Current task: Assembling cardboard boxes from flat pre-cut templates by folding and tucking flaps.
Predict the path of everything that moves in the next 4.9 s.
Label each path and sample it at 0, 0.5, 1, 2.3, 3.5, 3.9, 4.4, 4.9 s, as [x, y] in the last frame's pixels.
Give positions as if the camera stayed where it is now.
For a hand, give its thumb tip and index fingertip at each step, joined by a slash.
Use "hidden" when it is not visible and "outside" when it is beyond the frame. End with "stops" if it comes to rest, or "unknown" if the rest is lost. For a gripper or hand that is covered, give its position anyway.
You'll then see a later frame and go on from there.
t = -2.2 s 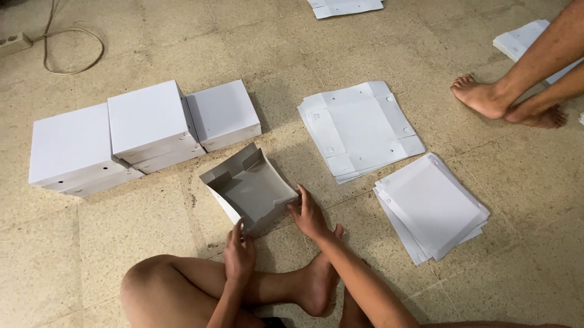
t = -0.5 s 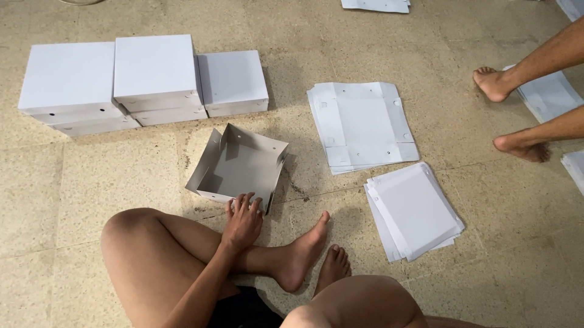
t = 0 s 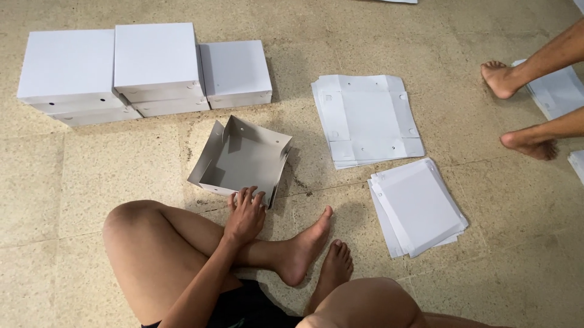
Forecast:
partly folded cardboard box: [243, 161] [242, 162] [243, 162] [241, 165] [233, 157] stops
left hand: [263, 209]/[263, 197] [262, 210]/[263, 196] [262, 210]/[263, 197] [267, 212]/[266, 206] [266, 199]/[268, 195] [267, 195]/[269, 188] [267, 190]/[265, 190] [261, 188]/[265, 191]

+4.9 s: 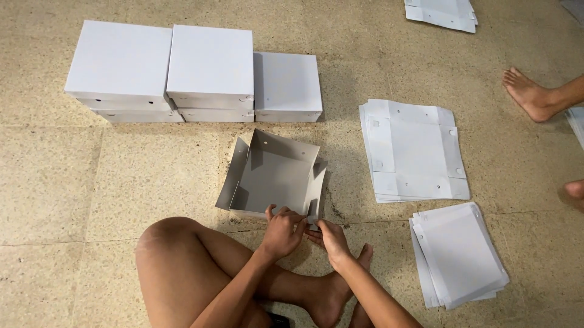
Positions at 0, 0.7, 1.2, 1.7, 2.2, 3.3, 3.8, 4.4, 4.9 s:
partly folded cardboard box: [273, 177] [273, 177] [273, 178] [272, 179] [272, 180] [270, 185] [272, 185] [273, 192] [271, 190]
left hand: [304, 218]/[305, 220] [304, 218]/[303, 218] [302, 221]/[301, 225] [300, 222]/[299, 224] [294, 227]/[295, 228] [293, 228]/[292, 226] [290, 224]/[289, 224] [304, 243]/[297, 243] [273, 241]/[276, 245]
right hand: [315, 217]/[314, 219] [311, 223]/[308, 228] [308, 225]/[303, 227] [306, 227]/[302, 228] [300, 229]/[298, 232] [307, 232]/[300, 233] [296, 245]/[298, 230] [291, 258]/[297, 236] [327, 223]/[344, 205]

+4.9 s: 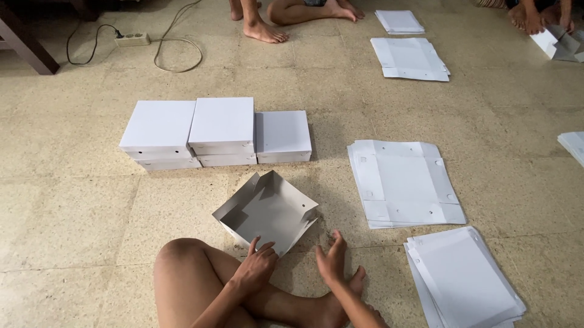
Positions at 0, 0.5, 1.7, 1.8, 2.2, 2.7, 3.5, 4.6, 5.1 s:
partly folded cardboard box: [266, 215] [284, 217] [279, 217] [279, 216] [279, 217] [279, 217] [280, 217] [276, 211] [274, 215]
left hand: [268, 261]/[271, 265] [264, 265]/[276, 261] [254, 257]/[258, 236] [256, 255]/[257, 236] [258, 255]/[257, 236] [258, 255]/[257, 236] [258, 256]/[258, 236] [269, 256]/[268, 228] [283, 251]/[291, 251]
right hand: [319, 246]/[335, 230] [320, 245]/[341, 224] [308, 246]/[311, 230] [308, 245]/[310, 230] [308, 245]/[310, 231] [308, 245]/[311, 229] [308, 246]/[311, 229] stops

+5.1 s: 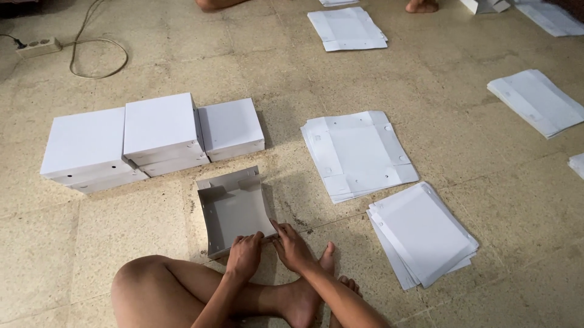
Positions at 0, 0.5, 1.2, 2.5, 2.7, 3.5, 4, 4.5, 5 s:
partly folded cardboard box: [235, 212] [234, 214] [232, 217] [228, 218] [227, 217] [227, 224] [209, 213] [219, 214] [214, 207]
left hand: [252, 246]/[260, 244] [259, 240]/[260, 242] [260, 243]/[262, 243] [269, 246]/[261, 246] [269, 242]/[262, 246] [272, 211]/[265, 221] [259, 195]/[259, 210] [264, 204]/[264, 216] [260, 206]/[266, 204]
right hand: [274, 240]/[272, 219] [274, 242]/[272, 220] [275, 244]/[272, 222] [271, 244]/[268, 223] [268, 243]/[266, 221] [281, 219]/[283, 210] [263, 197]/[256, 208] [269, 205]/[266, 214] [263, 203]/[263, 206]

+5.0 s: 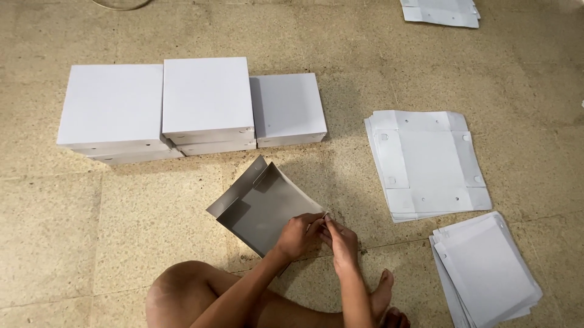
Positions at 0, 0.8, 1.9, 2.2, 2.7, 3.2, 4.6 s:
partly folded cardboard box: [266, 210] [271, 218] [271, 225] [268, 223] [268, 225] [265, 225] [296, 202]
left hand: [322, 220]/[327, 216] [321, 224]/[324, 221] [317, 229]/[325, 223] [319, 227]/[325, 222] [320, 230]/[321, 224] [313, 229]/[317, 223] [283, 254]/[265, 234]
right hand: [327, 218]/[322, 217] [336, 234]/[331, 234] [327, 233]/[327, 234] [326, 235]/[326, 234] [327, 236]/[328, 235] [325, 239]/[326, 233] [318, 249]/[329, 224]

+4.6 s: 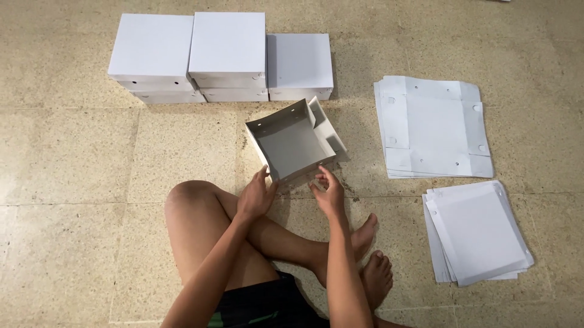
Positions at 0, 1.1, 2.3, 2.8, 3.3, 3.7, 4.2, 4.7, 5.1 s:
partly folded cardboard box: [294, 141] [300, 151] [289, 156] [284, 155] [279, 154] [280, 161] [281, 163] [289, 177] [295, 169]
left hand: [277, 181]/[265, 167] [259, 180]/[257, 160] [288, 193]/[294, 191] [283, 192]/[285, 191] [280, 193]/[281, 188] [285, 199]/[287, 196] [293, 207]/[288, 200] [292, 217]/[290, 209] [268, 192]/[269, 159]
right hand: [311, 185]/[323, 167] [313, 185]/[316, 185] [299, 195]/[306, 191] [301, 196]/[305, 186] [306, 193]/[306, 190] [316, 193]/[318, 181] [320, 194]/[320, 184] [327, 194]/[347, 178] [320, 194]/[344, 178]

